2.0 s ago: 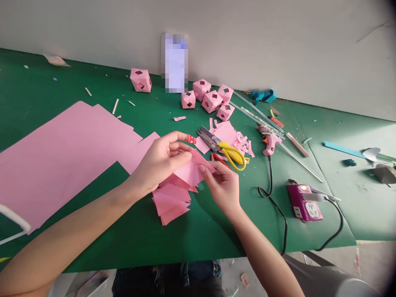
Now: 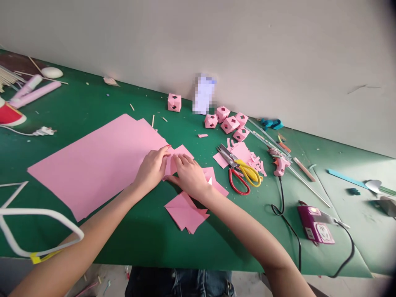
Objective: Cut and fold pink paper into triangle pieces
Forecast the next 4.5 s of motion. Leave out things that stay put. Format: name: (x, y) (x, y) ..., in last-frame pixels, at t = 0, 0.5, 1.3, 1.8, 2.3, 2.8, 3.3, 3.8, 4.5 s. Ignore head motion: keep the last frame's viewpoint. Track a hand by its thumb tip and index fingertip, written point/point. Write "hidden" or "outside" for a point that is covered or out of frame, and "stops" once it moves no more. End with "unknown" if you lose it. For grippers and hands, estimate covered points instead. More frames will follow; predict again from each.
small pink paper sheet: (177, 159) (188, 160) (213, 140) (223, 144) (224, 145) (223, 144) (224, 144) stops
left hand: (167, 157)/(172, 148) (169, 150)/(177, 149) (213, 136)/(209, 120) (219, 138)/(211, 122) (219, 136)/(210, 120) (216, 137)/(208, 119) (215, 136)/(210, 120) (214, 137)/(209, 121) (217, 139)/(211, 122)
right hand: (167, 174)/(173, 160) (196, 149)/(187, 162) (224, 140)/(216, 135) (225, 138)/(218, 141) (227, 136)/(223, 141) (229, 132)/(224, 138) (234, 131)/(228, 136) (235, 129)/(230, 134) (240, 129)/(234, 132)

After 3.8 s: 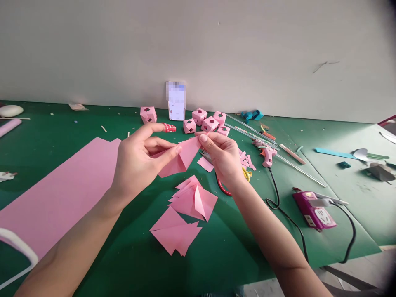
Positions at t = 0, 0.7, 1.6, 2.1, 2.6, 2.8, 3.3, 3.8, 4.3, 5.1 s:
small pink paper sheet: (183, 156) (184, 157) (182, 158) (175, 152) (172, 153) (173, 147) (180, 159) (182, 164) (187, 159) (189, 167)
left hand: (180, 147)/(171, 131) (183, 148)/(173, 132) (183, 148)/(172, 131) (177, 140)/(164, 124) (172, 137)/(151, 113) (170, 136)/(154, 116) (184, 147)/(168, 118) (175, 140)/(158, 112) (165, 136)/(157, 106) (184, 173)/(175, 175)
right hand: (199, 134)/(198, 140) (205, 133)/(201, 137) (189, 142)/(198, 158) (179, 152)/(186, 157) (175, 158)/(182, 159) (183, 148)/(187, 143) (183, 153)/(183, 152) (189, 150)/(193, 155) (199, 145)/(203, 150) (194, 154)/(192, 154)

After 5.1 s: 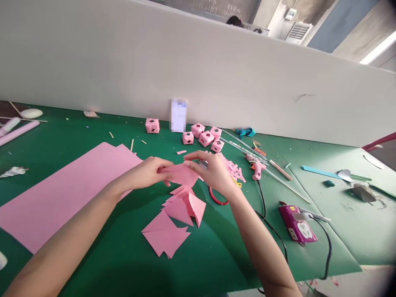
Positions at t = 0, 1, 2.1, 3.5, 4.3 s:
red and yellow scissors: (218, 188) (213, 184) (212, 189) stops
small pink paper sheet: (184, 173) (188, 146) (199, 160) stops
left hand: (179, 178)/(171, 180) (188, 155)/(187, 162) (202, 169)/(202, 172) stops
right hand: (189, 162)/(187, 162) (214, 195)/(203, 183) (218, 197)/(202, 192) (211, 193)/(202, 195) (209, 190)/(202, 196)

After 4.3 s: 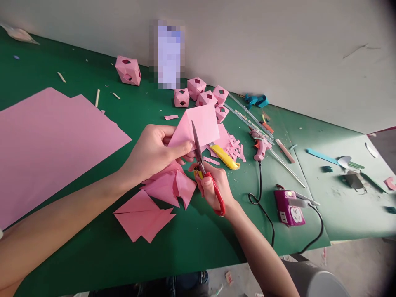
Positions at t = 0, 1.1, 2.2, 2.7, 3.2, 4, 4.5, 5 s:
small pink paper sheet: (192, 131) (189, 130) (188, 131) (187, 132) (190, 142) (188, 147) (187, 148) (186, 151)
right hand: (203, 176)/(193, 177) (193, 173)/(190, 175) (193, 176)/(189, 174) (201, 200)/(194, 177) (205, 200)/(189, 173) (198, 185)/(198, 183) (195, 184)/(198, 183) (194, 182)/(199, 183)

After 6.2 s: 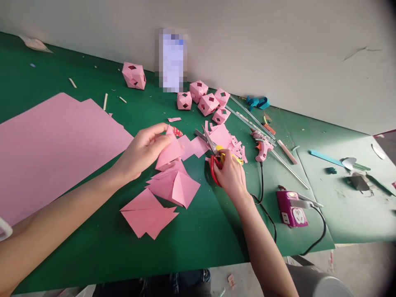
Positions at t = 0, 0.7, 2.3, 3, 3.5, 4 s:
creased pink paper square: (178, 188) (176, 189) (144, 210) stops
small pink paper sheet: (170, 149) (146, 174) (141, 178) (144, 178) (146, 175) (139, 189)
left hand: (172, 135)/(165, 146) (148, 173)/(156, 168) (131, 167)/(152, 157) (134, 169)/(135, 167) (147, 177)/(135, 157) (151, 191)/(142, 162)
right hand: (211, 157)/(216, 153) (189, 189)/(192, 174) (148, 180)/(160, 159) (155, 182)/(159, 167) (162, 180)/(156, 169) (132, 206)/(147, 181)

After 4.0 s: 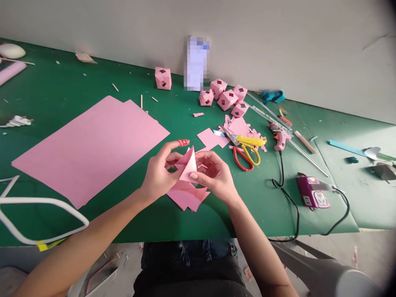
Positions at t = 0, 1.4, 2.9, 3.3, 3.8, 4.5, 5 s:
small pink paper sheet: (188, 166) (195, 161) (185, 162) (183, 160) stops
left hand: (197, 167)/(186, 146) (188, 156)/(181, 147) (191, 162)/(184, 138) (187, 157)/(175, 134) (183, 152)/(170, 131) (187, 155)/(175, 134) (184, 149)/(168, 132)
right hand: (188, 175)/(192, 160) (197, 157)/(198, 165) (184, 168)/(186, 172) (185, 168)/(185, 176) (188, 167)/(186, 175) (185, 169)/(192, 178) (196, 162)/(199, 172)

